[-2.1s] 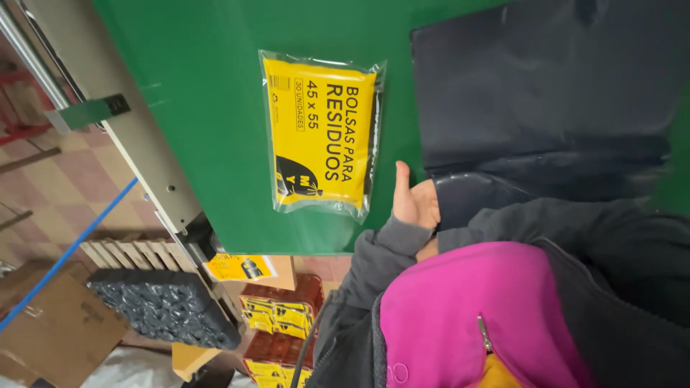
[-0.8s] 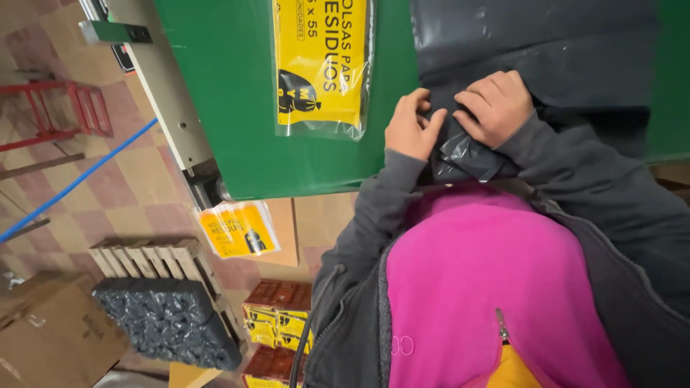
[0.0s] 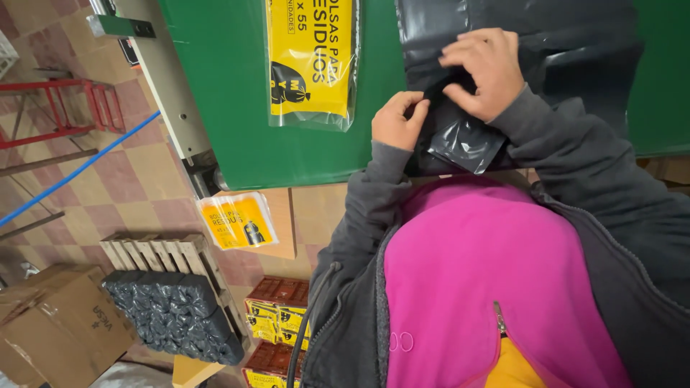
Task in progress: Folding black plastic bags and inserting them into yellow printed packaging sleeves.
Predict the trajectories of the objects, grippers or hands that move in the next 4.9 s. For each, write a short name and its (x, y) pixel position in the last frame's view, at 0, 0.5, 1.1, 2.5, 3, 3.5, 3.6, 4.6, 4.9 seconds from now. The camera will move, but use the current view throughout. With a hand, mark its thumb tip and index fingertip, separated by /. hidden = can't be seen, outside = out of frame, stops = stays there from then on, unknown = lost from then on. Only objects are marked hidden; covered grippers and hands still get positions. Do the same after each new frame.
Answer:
black plastic bags: (523, 65) (525, 65) (527, 67) (515, 67) (513, 65) (519, 59) (519, 55) (520, 50) (518, 43)
left hand: (426, 102)/(421, 96) (425, 111)/(421, 107) (431, 110)/(424, 111) (443, 116)/(434, 115) (442, 116)/(435, 113) (452, 133)/(441, 127) (457, 130)/(444, 123) (437, 100)/(443, 104) (439, 90)/(436, 116)
right hand: (449, 83)/(448, 69) (451, 84)/(453, 82) (448, 88)/(455, 81) (454, 106)/(459, 106) (465, 107)/(471, 104) (457, 105)/(462, 104) (453, 110)/(459, 108) (453, 193)/(441, 183) (431, 204)/(424, 209)

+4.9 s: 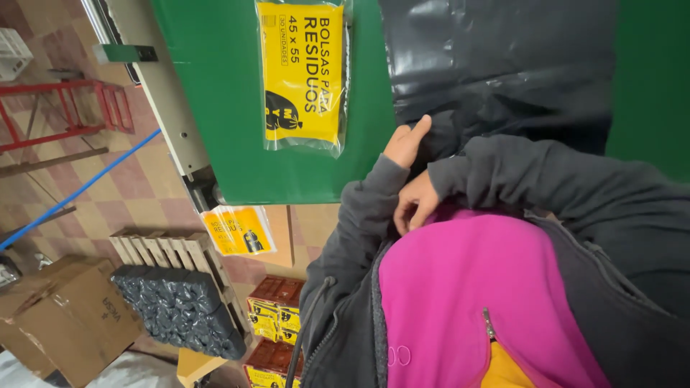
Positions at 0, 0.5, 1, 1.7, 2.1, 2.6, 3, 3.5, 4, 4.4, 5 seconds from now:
black plastic bags: (501, 81) (498, 75) (497, 77) (493, 98) (494, 94) (496, 78) (502, 76) (497, 72) (493, 72) stops
left hand: (427, 119)/(426, 141) (402, 115)/(404, 135) (398, 106)/(420, 117) (457, 202)/(464, 175) (416, 127)/(405, 127) (517, 181)/(532, 138) (552, 162)/(567, 138) (543, 132)/(545, 122) (542, 128)/(543, 121) (549, 140)/(547, 130) (557, 154)/(555, 142)
right hand: (414, 233)/(409, 237) (407, 220)/(406, 232) (408, 223)/(401, 231) (565, 123)/(578, 105) (568, 114)/(603, 80) (632, 201)/(627, 159) (669, 378)/(642, 364) (582, 132)/(585, 121) (579, 138)/(589, 118) (587, 128)/(597, 124) (579, 129)/(604, 127)

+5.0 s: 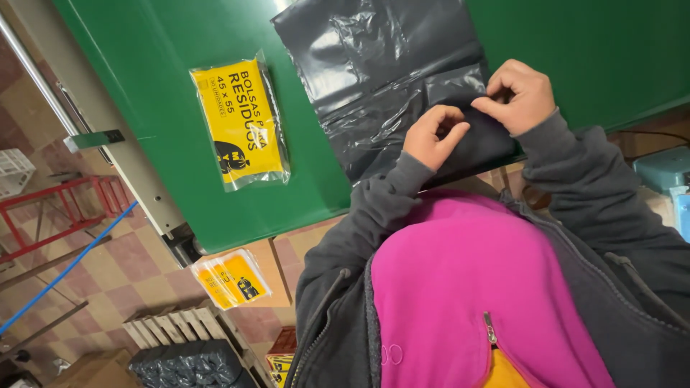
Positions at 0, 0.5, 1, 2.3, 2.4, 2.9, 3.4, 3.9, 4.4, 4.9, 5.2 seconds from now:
left hand: (464, 126)/(460, 117) (463, 123)/(458, 115) (461, 123)/(459, 118) (453, 121)/(454, 115) (458, 124)/(457, 117) (457, 104)/(453, 92) (470, 113)/(457, 110) (448, 109)/(449, 96) (443, 105)/(436, 94) (464, 108)/(456, 105) (476, 118)/(466, 112)
right hand: (477, 101)/(495, 95) (480, 111)/(486, 104) (475, 109)/(491, 104) (492, 88)/(489, 67) (483, 91)/(482, 70) (489, 99)/(498, 75) (478, 101)/(496, 96) (474, 112)/(482, 106) (476, 109)/(473, 107) (479, 110)/(479, 100) (473, 106)/(478, 99)

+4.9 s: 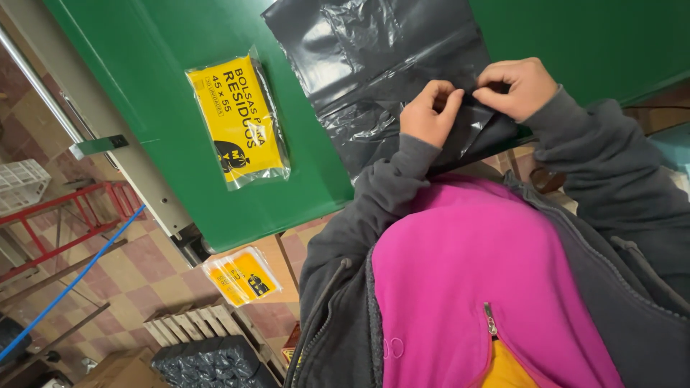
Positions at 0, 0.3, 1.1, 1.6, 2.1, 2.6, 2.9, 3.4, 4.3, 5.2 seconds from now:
black plastic bags: (388, 73) (387, 75) (388, 74) (384, 73) (380, 61) (375, 64) (382, 65) (386, 73) (391, 73) (376, 62)
left hand: (461, 94)/(453, 91) (474, 103)/(463, 98) (458, 94)/(454, 96) (472, 132)/(464, 98) (467, 136)/(464, 93) (462, 138)/(461, 92) (458, 155)/(462, 96) (442, 104)/(436, 93) (459, 135)/(453, 98) (315, 110)/(348, 98)
right hand: (477, 95)/(477, 84) (471, 91)/(476, 83) (481, 69)/(489, 63) (481, 63)/(484, 14) (476, 3)/(466, 13) outside/(470, 15) (492, 75)/(493, 64) (477, 97)/(480, 97) (449, 72)/(434, 28) unknown

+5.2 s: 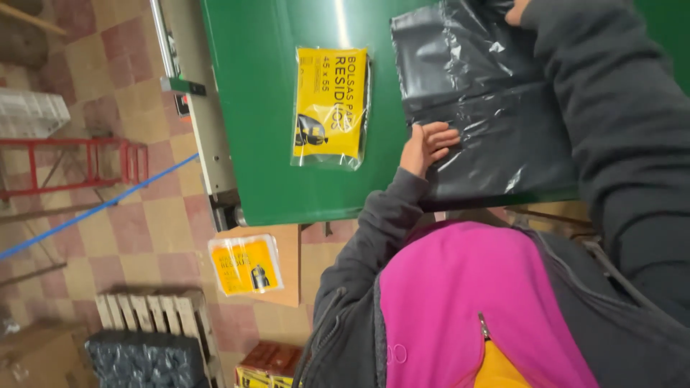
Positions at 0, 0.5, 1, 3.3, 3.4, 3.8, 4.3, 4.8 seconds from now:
black plastic bags: (485, 102) (489, 154) (500, 147) hidden (505, 150) (566, 193) (510, 179) (486, 175)
yellow printed packaging sleeve: (246, 265) (246, 265) (246, 265) (219, 247) (256, 201) (471, 97) (462, 96) (451, 98)
left hand: (416, 126)/(443, 126) (391, 128)/(417, 125) (448, 208)/(446, 202) (250, 238)/(247, 232) (309, 199)/(311, 192) (483, 139)/(476, 123) (491, 139)/(482, 116) (445, 163)/(428, 160)

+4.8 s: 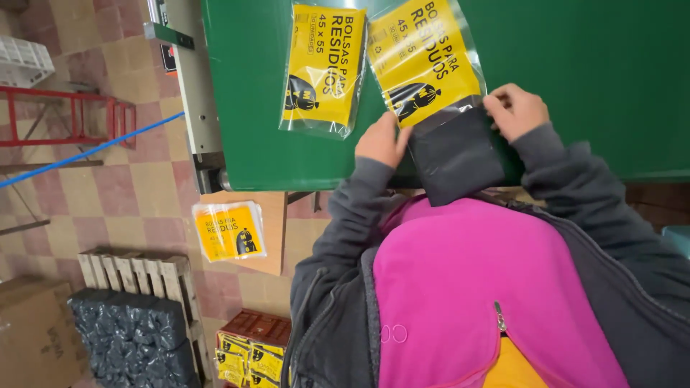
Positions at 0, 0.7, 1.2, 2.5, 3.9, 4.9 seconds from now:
black plastic bags: (455, 145) (419, 120) hidden hidden hidden hidden
yellow printed packaging sleeve: (426, 63) (392, 106) (291, 69) (305, 70) (303, 93) (297, 62)
left hand: (416, 130)/(400, 126) (363, 125)/(356, 124) (175, 73)/(152, 70) (27, 83)/outside (166, 170)/(139, 134) (342, 72)/(336, 27)
right hand: (488, 99)/(494, 94) (481, 97)/(488, 112) (364, 100)/(366, 108) (370, 96)/(377, 104) (367, 120)/(368, 129) (359, 115)/(360, 123)

